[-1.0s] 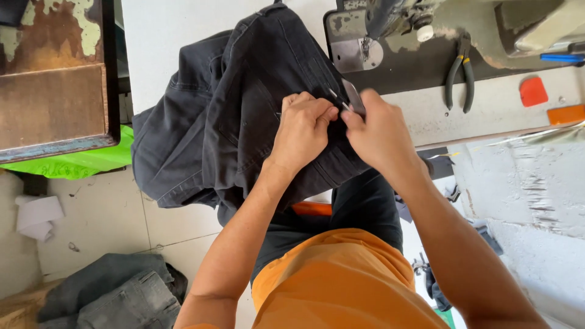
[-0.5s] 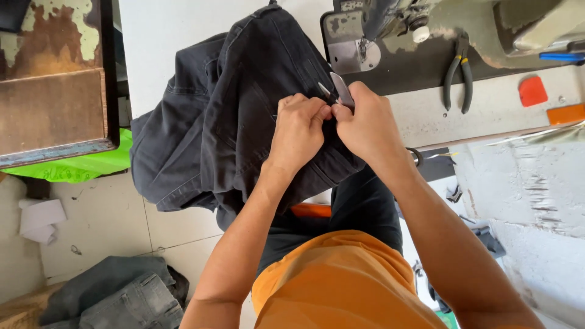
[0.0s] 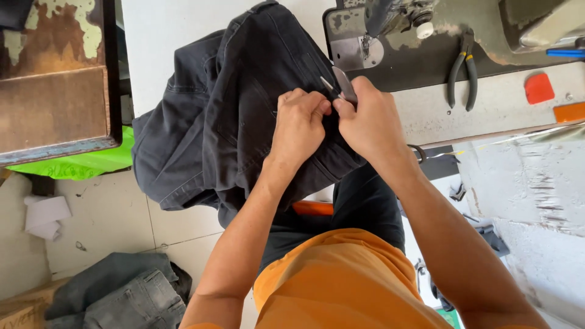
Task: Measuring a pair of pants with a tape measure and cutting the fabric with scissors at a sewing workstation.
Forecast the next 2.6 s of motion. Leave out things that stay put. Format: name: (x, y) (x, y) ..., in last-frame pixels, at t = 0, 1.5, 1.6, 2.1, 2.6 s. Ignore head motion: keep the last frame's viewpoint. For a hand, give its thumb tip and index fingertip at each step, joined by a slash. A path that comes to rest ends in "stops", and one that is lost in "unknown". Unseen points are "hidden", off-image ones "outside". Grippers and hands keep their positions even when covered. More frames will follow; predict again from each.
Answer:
dark gray pants: (245, 111) (265, 139) (273, 144) (477, 243) (379, 207)
metal scissors: (347, 91) (387, 107) (382, 124) outside (491, 188)
left hand: (330, 102)/(327, 116) (308, 89)/(320, 80) (290, 88)/(278, 83) (413, 295)/(395, 282) (362, 214)/(347, 215)
right hand: (343, 105)/(351, 105) (352, 117)/(352, 113) (349, 141)/(355, 139) outside (470, 190)/(468, 191)

